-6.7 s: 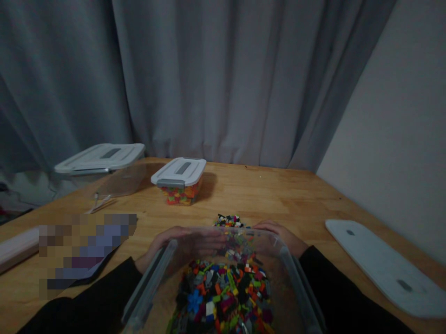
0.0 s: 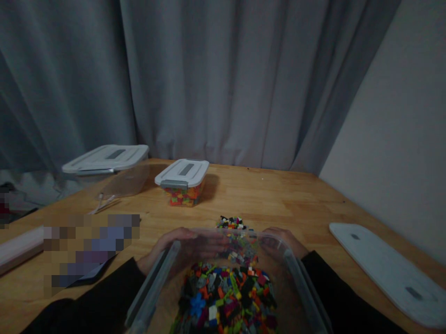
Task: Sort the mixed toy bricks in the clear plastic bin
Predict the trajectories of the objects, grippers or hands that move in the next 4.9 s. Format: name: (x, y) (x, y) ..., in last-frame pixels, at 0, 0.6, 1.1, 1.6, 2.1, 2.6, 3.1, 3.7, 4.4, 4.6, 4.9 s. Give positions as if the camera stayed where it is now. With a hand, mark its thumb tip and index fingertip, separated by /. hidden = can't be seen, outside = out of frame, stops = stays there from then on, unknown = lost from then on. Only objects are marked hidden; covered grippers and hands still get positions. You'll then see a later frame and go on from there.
small gray brick: hidden (273, 224) (274, 230) (270, 240) hidden hidden hidden hidden hidden hidden hidden
right hand: (264, 244)/(260, 241) (275, 228)/(274, 221) (274, 235)/(274, 228) (275, 245)/(275, 240) (264, 231)/(259, 223) unknown

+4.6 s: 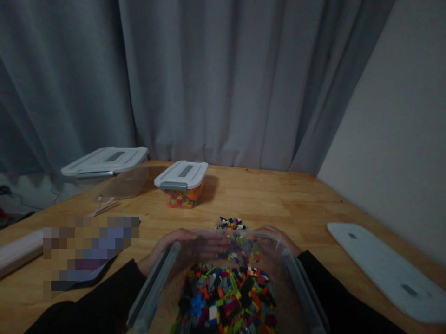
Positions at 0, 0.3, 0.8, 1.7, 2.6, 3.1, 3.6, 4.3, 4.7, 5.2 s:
right hand: (258, 242)/(252, 236) (258, 242)/(252, 237) (258, 241)/(252, 236) (259, 233)/(255, 233) (259, 243)/(254, 238) (258, 248)/(254, 242) (259, 248)/(256, 243) (260, 246)/(258, 246) (263, 238)/(261, 234) (275, 227)/(276, 218)

